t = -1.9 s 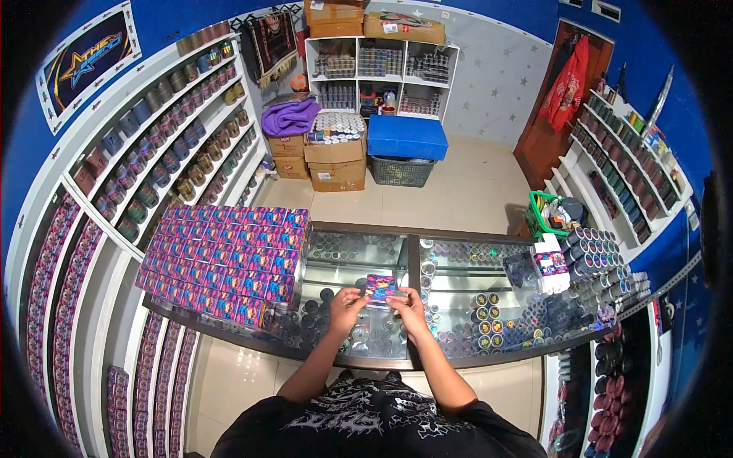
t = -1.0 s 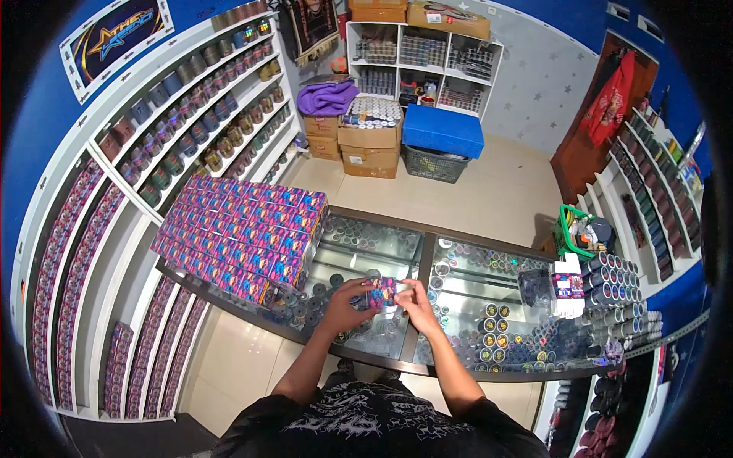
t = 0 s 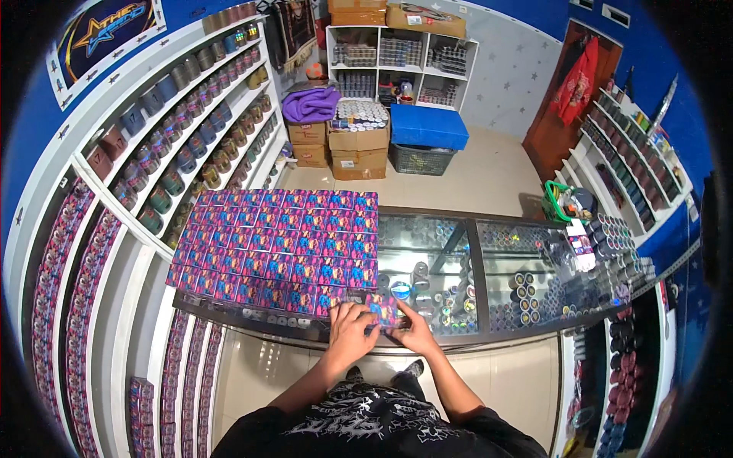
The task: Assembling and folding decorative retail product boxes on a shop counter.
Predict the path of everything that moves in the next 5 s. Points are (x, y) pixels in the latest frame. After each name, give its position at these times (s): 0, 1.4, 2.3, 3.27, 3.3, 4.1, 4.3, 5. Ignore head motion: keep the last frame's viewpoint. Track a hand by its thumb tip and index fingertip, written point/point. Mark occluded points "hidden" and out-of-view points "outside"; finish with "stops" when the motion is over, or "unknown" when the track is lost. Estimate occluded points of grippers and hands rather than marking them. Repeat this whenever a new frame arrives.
folded purple printed product box: (381, 310) (364, 303) (371, 304) stops
printed box blank with white flaps: (581, 245) (581, 245) (581, 245) (575, 242) (576, 241) (588, 233) (591, 234) (602, 234)
left hand: (377, 325)/(377, 316) (380, 313)/(364, 301) (444, 307)/(434, 284) (473, 313)/(462, 299) (472, 313)/(462, 298) (477, 312)/(467, 295) (483, 310)/(474, 294) (513, 298)/(507, 283)
right hand: (390, 333)/(397, 301) (448, 315)/(444, 296) (580, 270)/(582, 266) (567, 253)/(581, 232) (567, 252)/(583, 231) (580, 243)/(594, 227) (585, 241)/(594, 227) (601, 243)/(604, 226)

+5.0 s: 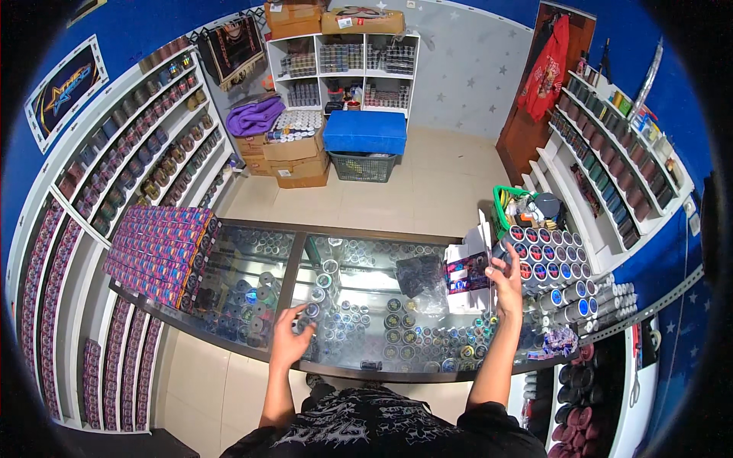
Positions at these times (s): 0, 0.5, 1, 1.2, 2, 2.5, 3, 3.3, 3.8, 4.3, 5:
printed box blank with white flaps: (488, 258) (458, 260) (375, 286) (374, 289) (338, 289) (314, 299) (271, 294) (263, 293) (267, 290) (281, 282) (297, 301)
printed box blank with white flaps: (467, 275) (444, 287) (440, 310) (451, 311) (472, 279) (468, 272) stops
left hand: (311, 326)/(304, 307) (323, 323)/(319, 306) (368, 296)/(373, 302) (360, 294)/(365, 294) (326, 294)/(328, 289) (298, 306)/(305, 295) (254, 299)/(253, 292) (250, 294)/(249, 294) (244, 289)/(264, 286) (267, 293)/(270, 287) (294, 297)/(293, 301)
right hand: (487, 272)/(508, 245) (447, 288)/(476, 243) (369, 313)/(399, 274) (411, 302)/(440, 280) (492, 273)/(491, 270) (367, 297)/(370, 277) (297, 296)/(305, 281) (274, 295)/(284, 292) (268, 288)/(278, 289) (298, 287)/(294, 288) (308, 294)/(310, 309)

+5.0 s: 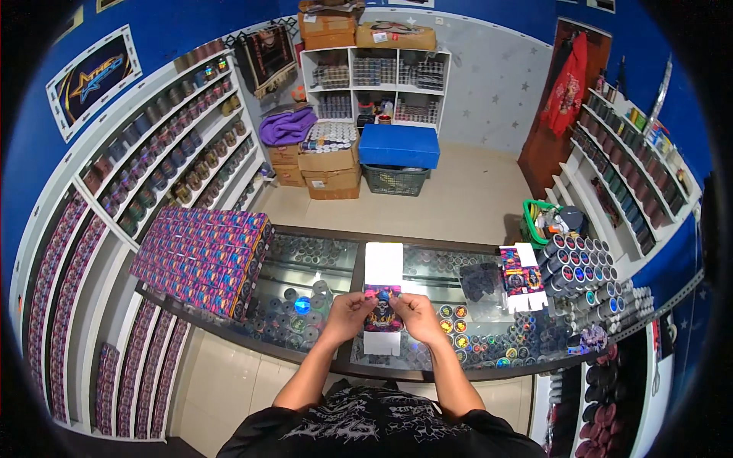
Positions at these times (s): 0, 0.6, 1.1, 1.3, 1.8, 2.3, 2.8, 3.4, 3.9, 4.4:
printed box blank with white flaps: (383, 305) (337, 306) (319, 288) (319, 286) (300, 274) (313, 282) (358, 288) (382, 295) (384, 288) (365, 285)
left hand: (376, 301)/(373, 306) (324, 286)/(327, 307) (310, 293)/(304, 308) (307, 298)/(303, 312) (291, 295)/(286, 306) (303, 284)/(297, 300) (350, 312)/(356, 276) (364, 295)/(374, 286) (375, 297)/(381, 279) (352, 286)/(358, 284)
right hand: (392, 298)/(393, 313) (348, 290)/(352, 314) (330, 284)/(334, 309) (322, 290)/(331, 315) (306, 287)/(301, 295) (326, 279)/(319, 291) (354, 293)/(353, 291) (394, 293)/(394, 276) (384, 280)/(395, 260) (379, 274)/(377, 288)

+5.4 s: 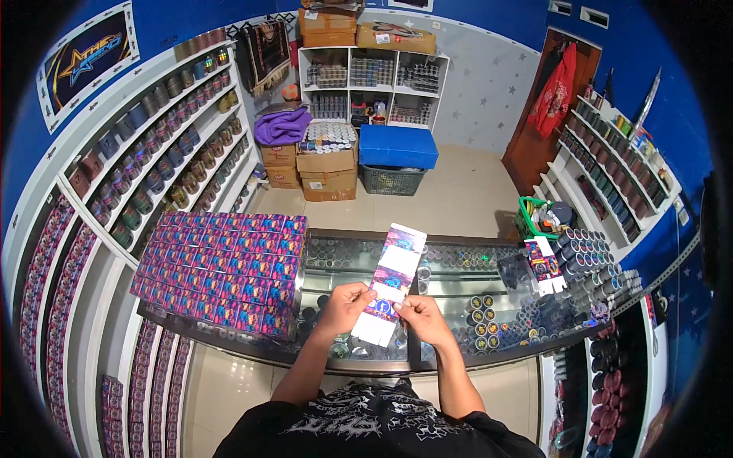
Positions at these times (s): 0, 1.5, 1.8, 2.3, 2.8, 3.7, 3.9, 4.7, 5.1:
printed box blank with white flaps: (387, 293) (425, 284) (436, 282) (435, 283) (442, 286) (432, 299) (433, 292) (440, 294) (439, 289)
left hand: (375, 293)/(372, 304) (409, 288)/(407, 281) (409, 286)/(402, 285) (410, 289)/(404, 288) (411, 295)/(407, 291) (420, 315)/(410, 283) (422, 310)/(409, 277) (422, 299)/(411, 272) (419, 300)/(412, 269)
right hand: (397, 303)/(405, 319) (443, 296)/(440, 274) (437, 287)/(443, 273) (480, 266)/(496, 254) (469, 289)/(468, 285) (476, 286)/(488, 247) (451, 303)/(459, 259) (449, 312)/(445, 270) (452, 300)/(457, 253)

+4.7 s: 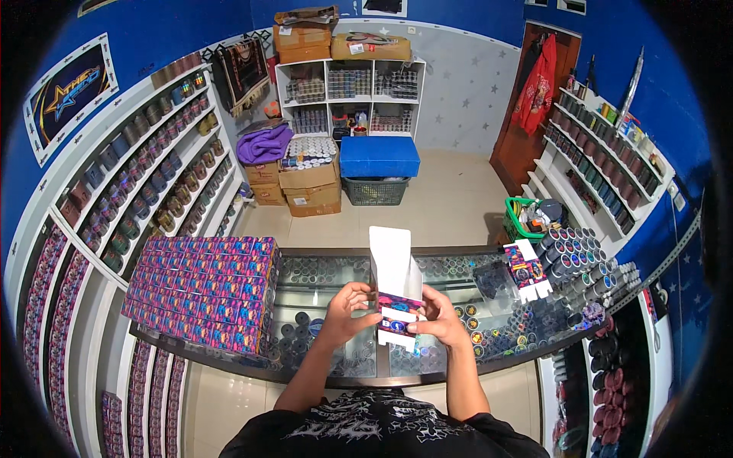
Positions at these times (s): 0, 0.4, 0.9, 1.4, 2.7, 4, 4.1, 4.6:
left hand: (380, 318)/(369, 290) (375, 319)/(368, 287) (375, 316)/(382, 285) (378, 323)/(372, 287) (377, 316)/(364, 276) (390, 317)/(380, 285) stops
right hand: (407, 331)/(403, 287) (408, 319)/(415, 268) (421, 289)/(419, 270) (411, 325)/(412, 280) (397, 315)/(411, 279) (403, 299)/(399, 294) (405, 302)/(402, 296) (413, 303)/(411, 294)

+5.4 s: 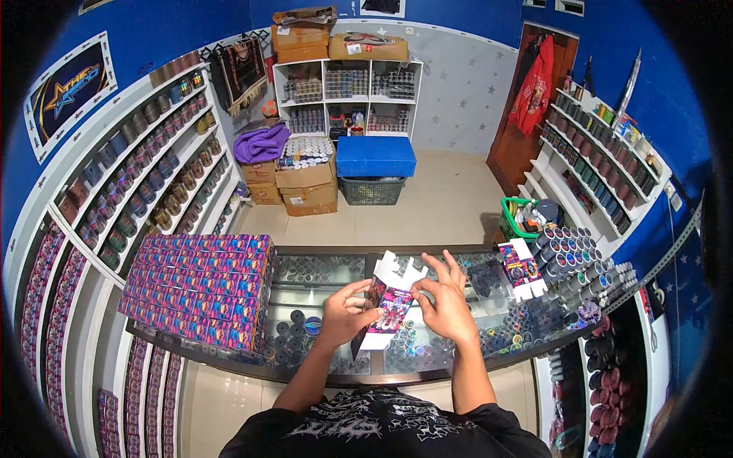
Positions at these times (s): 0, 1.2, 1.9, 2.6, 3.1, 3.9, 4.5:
left hand: (381, 314)/(371, 282) (391, 316)/(375, 282) (391, 322)/(375, 288) (394, 322)/(376, 287) (397, 320)/(380, 288) (398, 322)/(382, 290) (394, 314)/(369, 284)
right hand: (418, 297)/(416, 293) (423, 298)/(425, 290) (417, 303)/(418, 299) (411, 304)/(410, 296) (405, 302)/(406, 296) (404, 306)/(405, 300) (408, 302)/(412, 285)

